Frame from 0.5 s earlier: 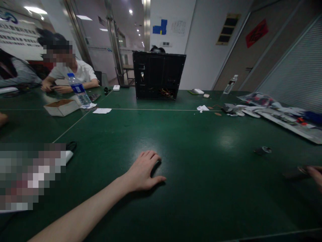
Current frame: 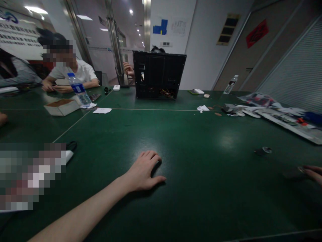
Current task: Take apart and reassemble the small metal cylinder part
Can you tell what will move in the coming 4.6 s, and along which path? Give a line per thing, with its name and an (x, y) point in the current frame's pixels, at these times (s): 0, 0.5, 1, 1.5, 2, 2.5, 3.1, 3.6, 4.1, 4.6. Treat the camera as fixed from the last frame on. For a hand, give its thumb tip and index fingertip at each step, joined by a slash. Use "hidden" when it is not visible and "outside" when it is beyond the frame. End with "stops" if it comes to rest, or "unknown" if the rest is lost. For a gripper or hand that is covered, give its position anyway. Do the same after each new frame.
small dark metal cylinder part: (263, 151) (263, 151) (259, 151) (255, 150) (206, 151) (166, 168) (167, 166) (166, 164) (165, 163) (167, 165)
left hand: (166, 180)/(163, 163) (166, 180)/(163, 162) (165, 180)/(162, 162) (164, 179)/(162, 162) (166, 178)/(163, 161) (165, 176)/(164, 162) (164, 173)/(165, 164) (163, 169)/(166, 160) stops

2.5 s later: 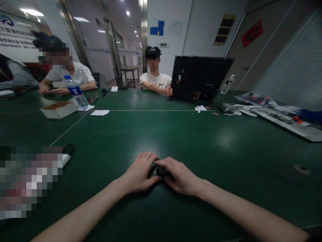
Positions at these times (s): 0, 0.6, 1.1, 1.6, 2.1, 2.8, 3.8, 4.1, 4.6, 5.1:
left hand: (162, 178)/(161, 165) (161, 175)/(162, 166) (160, 171)/(163, 162) (160, 170)/(163, 163) (161, 172)/(163, 164) (161, 169)/(163, 163) (162, 173)/(162, 170) (162, 171)/(163, 168) (162, 170)/(162, 169) (162, 170)/(160, 174)
right hand: (166, 177)/(154, 164) (165, 179)/(160, 167) (165, 174)/(157, 164) (165, 172)/(159, 161) (165, 173)/(156, 164) (166, 182)/(158, 161) (165, 180)/(157, 162) (166, 181)/(157, 162) (167, 180)/(159, 163) (167, 179)/(159, 164)

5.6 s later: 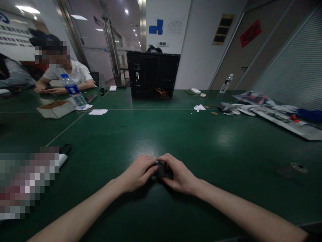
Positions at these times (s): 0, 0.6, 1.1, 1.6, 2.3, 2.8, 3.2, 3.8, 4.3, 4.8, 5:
left hand: (158, 168)/(158, 172) (159, 171)/(158, 171) (161, 178)/(158, 172) (160, 176)/(158, 173) (156, 172)/(159, 172) (156, 170)/(159, 171) (160, 172)/(160, 169) (158, 168)/(162, 167) (158, 167)/(159, 166) (158, 166)/(162, 167) (159, 167)/(162, 165)
right hand: (164, 177)/(156, 162) (163, 177)/(155, 159) (164, 176)/(160, 156) (164, 176)/(160, 156) (163, 176)/(159, 156) (163, 176)/(159, 157) (163, 178)/(158, 159) (164, 178)/(155, 159) (165, 178)/(158, 158) (163, 180)/(155, 158) (164, 181)/(153, 158)

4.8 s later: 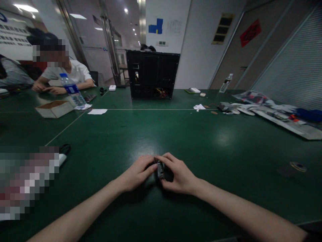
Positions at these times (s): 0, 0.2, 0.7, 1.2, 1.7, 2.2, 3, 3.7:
small dark metal cylinder part: (160, 170) (160, 171) (159, 171) (157, 168) (157, 168) (156, 165) stops
left hand: (158, 166)/(161, 167) (159, 167)/(162, 165) (159, 172)/(161, 165) (159, 173)/(160, 164) (159, 174)/(161, 164) (158, 170)/(159, 164) (159, 170)/(160, 164) (158, 165)/(158, 161)
right hand: (163, 180)/(154, 158) (163, 181)/(153, 158) (162, 180)/(152, 157) (163, 177)/(153, 158) (163, 176)/(154, 159) (165, 177)/(153, 162) (167, 161)/(164, 159) (161, 168)/(158, 158)

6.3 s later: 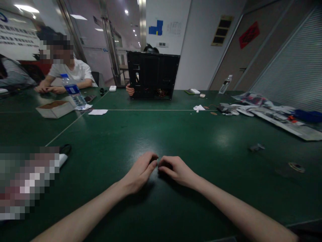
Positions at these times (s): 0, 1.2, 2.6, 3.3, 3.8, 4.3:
larger silver metal cylinder sleeve: (291, 169) (291, 169) (291, 169) (291, 169) (284, 171) (187, 158)
tiny metal fitting: (160, 169) (181, 139) (261, 144) (260, 144) hidden hidden
right hand: (159, 168)/(159, 169) (183, 139)/(181, 137) (262, 143)/(264, 143) (260, 144)/(264, 145) (276, 166)/(283, 165) (189, 164)/(181, 152)

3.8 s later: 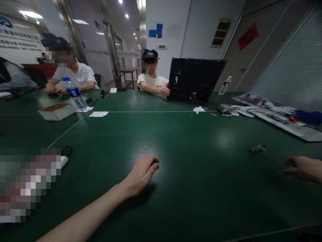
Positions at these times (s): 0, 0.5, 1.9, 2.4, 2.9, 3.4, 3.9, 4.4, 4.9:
larger silver metal cylinder sleeve: (288, 173) (190, 159) (164, 167) (162, 170) (166, 163) (164, 163) (162, 169) stops
left hand: (158, 164)/(160, 165) (158, 164)/(160, 165) (164, 174)/(166, 165) (162, 167)/(163, 166) (162, 165)/(164, 165) (162, 167)/(162, 170) (163, 166)/(161, 169) (161, 163)/(161, 172) (159, 162)/(161, 174)
right hand: (279, 167)/(286, 166) (192, 166)/(183, 154) (166, 180)/(160, 159) (165, 184)/(159, 159) (171, 165)/(163, 157) (170, 165)/(162, 159) (160, 186)/(159, 157) (161, 185)/(158, 157) (161, 184)/(159, 160)

